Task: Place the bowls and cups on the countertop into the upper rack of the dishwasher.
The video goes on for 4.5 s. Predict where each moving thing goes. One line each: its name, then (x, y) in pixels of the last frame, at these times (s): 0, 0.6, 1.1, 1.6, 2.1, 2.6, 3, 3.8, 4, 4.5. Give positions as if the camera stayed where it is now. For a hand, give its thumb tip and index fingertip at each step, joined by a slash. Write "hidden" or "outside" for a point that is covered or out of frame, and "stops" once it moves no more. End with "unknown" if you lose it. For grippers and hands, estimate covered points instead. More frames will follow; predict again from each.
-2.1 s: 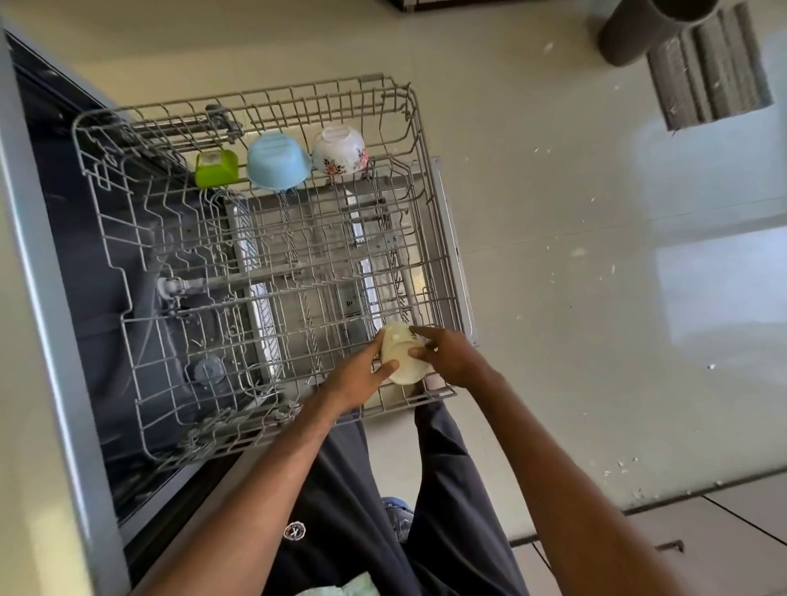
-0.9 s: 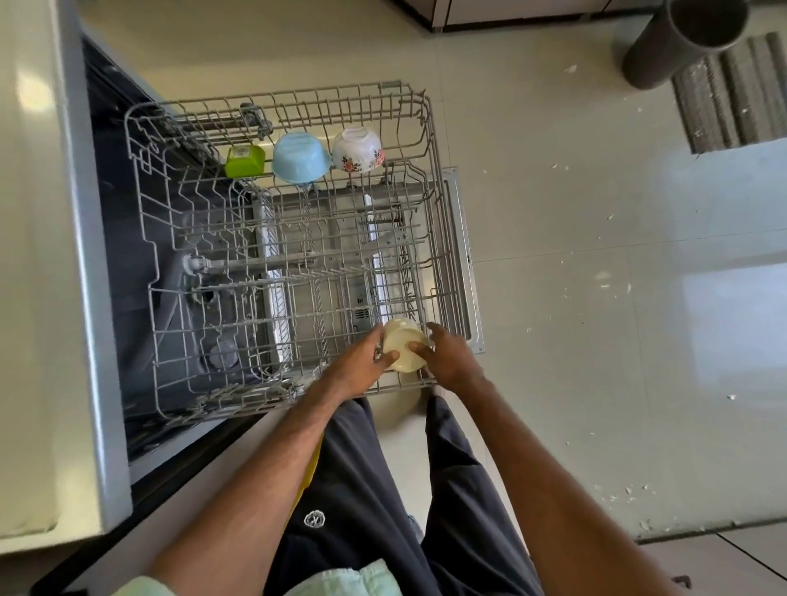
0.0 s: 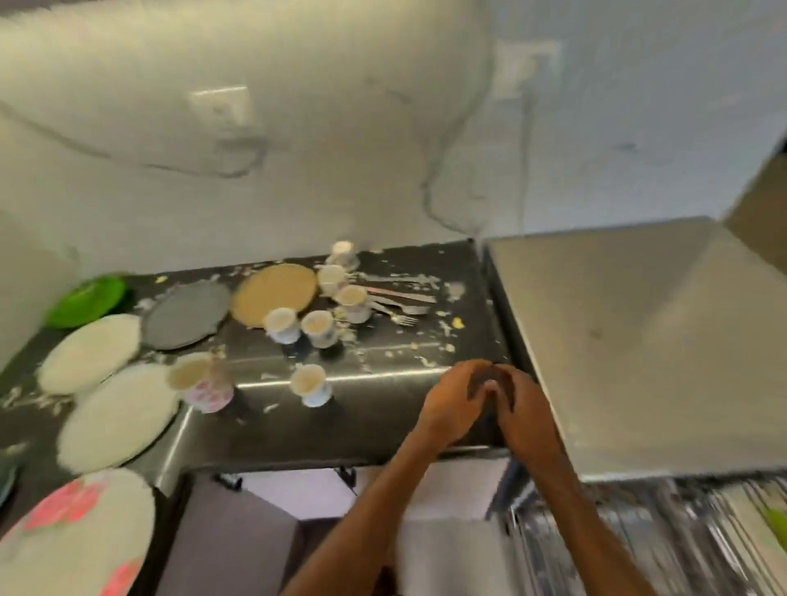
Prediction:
mug with red flower pattern: (202, 382) (170, 374) (174, 366) (257, 310) (487, 354) (721, 537) outside outside outside outside
left hand: (488, 384)/(490, 368) (164, 374)/(161, 368) (181, 392)/(213, 399) (256, 306)/(284, 309) (481, 342)/(493, 335) (757, 578)/(689, 487) outside outside outside outside
right hand: (490, 384)/(493, 375) (202, 389)/(214, 345) (182, 397)/(185, 343) (265, 343)/(297, 310) (527, 353)/(523, 345) outside/(776, 546) outside outside outside outside

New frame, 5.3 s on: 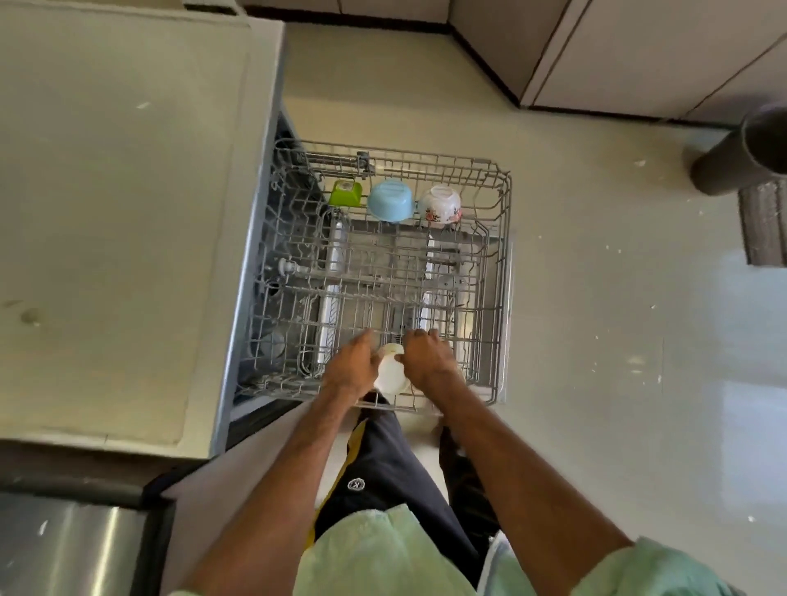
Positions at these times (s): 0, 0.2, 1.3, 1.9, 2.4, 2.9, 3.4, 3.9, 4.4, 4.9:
small white teacup with blue print: hidden hidden outside outside (223, 555) (412, 370) (469, 314) (454, 324) stops
left hand: (383, 353)/(373, 333) (356, 333)/(346, 312) outside outside (166, 584)/(238, 526) (378, 372)/(414, 361) (433, 369)/(425, 367) (448, 355)/(436, 352) (440, 348)/(423, 345) (447, 343)/(428, 340)
right hand: (398, 355)/(409, 336) (364, 330)/(371, 309) outside outside (245, 565)/(211, 522) (427, 387)/(407, 342) (476, 330)/(462, 295) (465, 336)/(441, 312) (456, 343)/(431, 316) (462, 338)/(433, 309)

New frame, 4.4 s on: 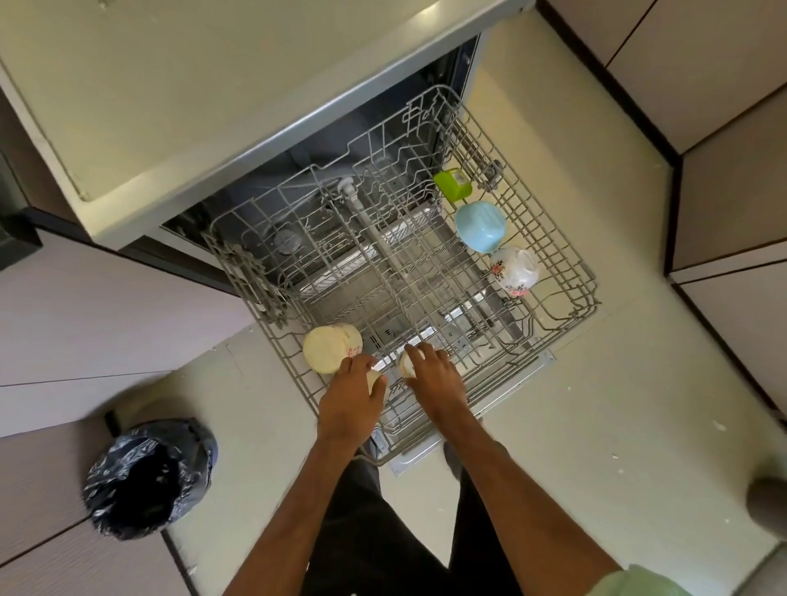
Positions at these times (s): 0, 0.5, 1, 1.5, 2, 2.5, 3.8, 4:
left hand: (382, 372)/(373, 355) (391, 375)/(380, 355) (321, 375)/(300, 355) outside outside outside outside outside
right hand: (403, 385)/(409, 343) (411, 387)/(415, 338) (343, 378)/(334, 336) outside outside outside outside outside

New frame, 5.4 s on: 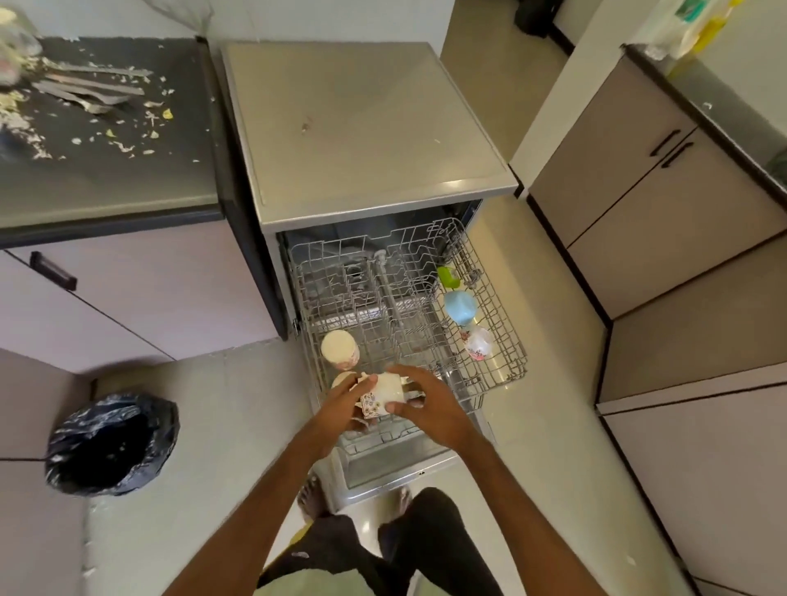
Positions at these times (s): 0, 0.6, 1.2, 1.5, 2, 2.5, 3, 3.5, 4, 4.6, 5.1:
small floral teacup with gold rim: (382, 394) (397, 348) (383, 351) (378, 356) (383, 352) (381, 353) (383, 356) (380, 355) (386, 353) stops
left hand: (377, 379)/(378, 382) (361, 380)/(353, 367) (368, 369)/(357, 357) (370, 369)/(357, 356) (370, 372)/(359, 358) (363, 374)/(353, 359) (364, 376)/(357, 362) (368, 374)/(361, 361) (373, 367)/(364, 352) (392, 362)/(383, 344) (395, 360)/(383, 337)
right hand: (388, 406)/(389, 370) (395, 359)/(400, 335) (384, 362)/(387, 335) (381, 366)/(379, 344) (375, 359)/(390, 339) (381, 365)/(383, 339) (381, 367)/(389, 338) (379, 363)/(381, 338) (401, 360)/(396, 326) (419, 355)/(410, 337) (414, 355)/(413, 347)

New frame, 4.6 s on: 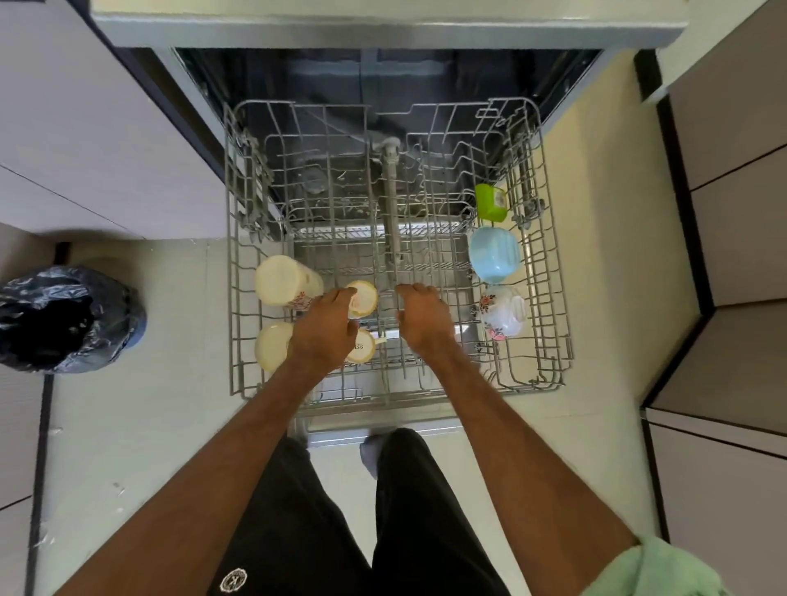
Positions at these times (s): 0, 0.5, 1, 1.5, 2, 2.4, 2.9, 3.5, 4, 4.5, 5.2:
left hand: (354, 321)/(350, 290) (367, 314)/(359, 277) (359, 312)/(362, 273) (363, 318)/(358, 274) (312, 284)/(309, 254) (292, 317)/(298, 286) (352, 372)/(349, 336) (350, 368)/(353, 331) (361, 357)/(357, 318) (374, 373)/(351, 352) (312, 382)/(318, 373)
right hand: (404, 316)/(400, 284) (398, 313)/(402, 300) (400, 316)/(402, 305) (402, 314)/(402, 305) (388, 294)/(385, 274) (361, 377)/(381, 356) (357, 361)/(382, 342) (395, 342)/(395, 345) (383, 342)/(389, 326) (352, 344)/(372, 337) (379, 357)/(345, 331)

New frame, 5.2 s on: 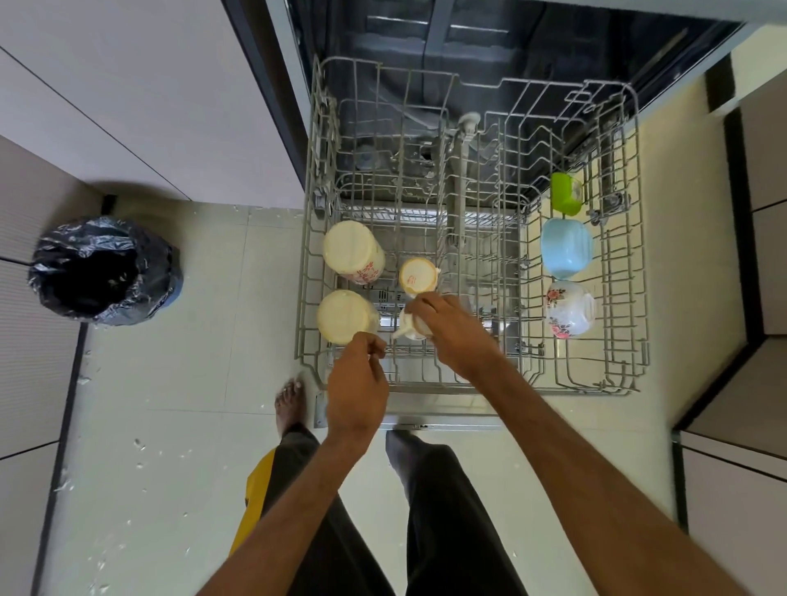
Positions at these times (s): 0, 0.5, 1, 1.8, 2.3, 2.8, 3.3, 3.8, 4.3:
left hand: (374, 357)/(383, 347) (385, 348)/(390, 339) (390, 353)/(399, 329) (386, 336)/(390, 311) (384, 331)/(389, 307) (349, 286)/(349, 253) outside outside outside
right hand: (439, 339)/(408, 308) (432, 349)/(406, 308) (431, 349)/(436, 302) (416, 337)/(418, 297) (433, 347)/(438, 303) (425, 289)/(426, 257) outside outside outside

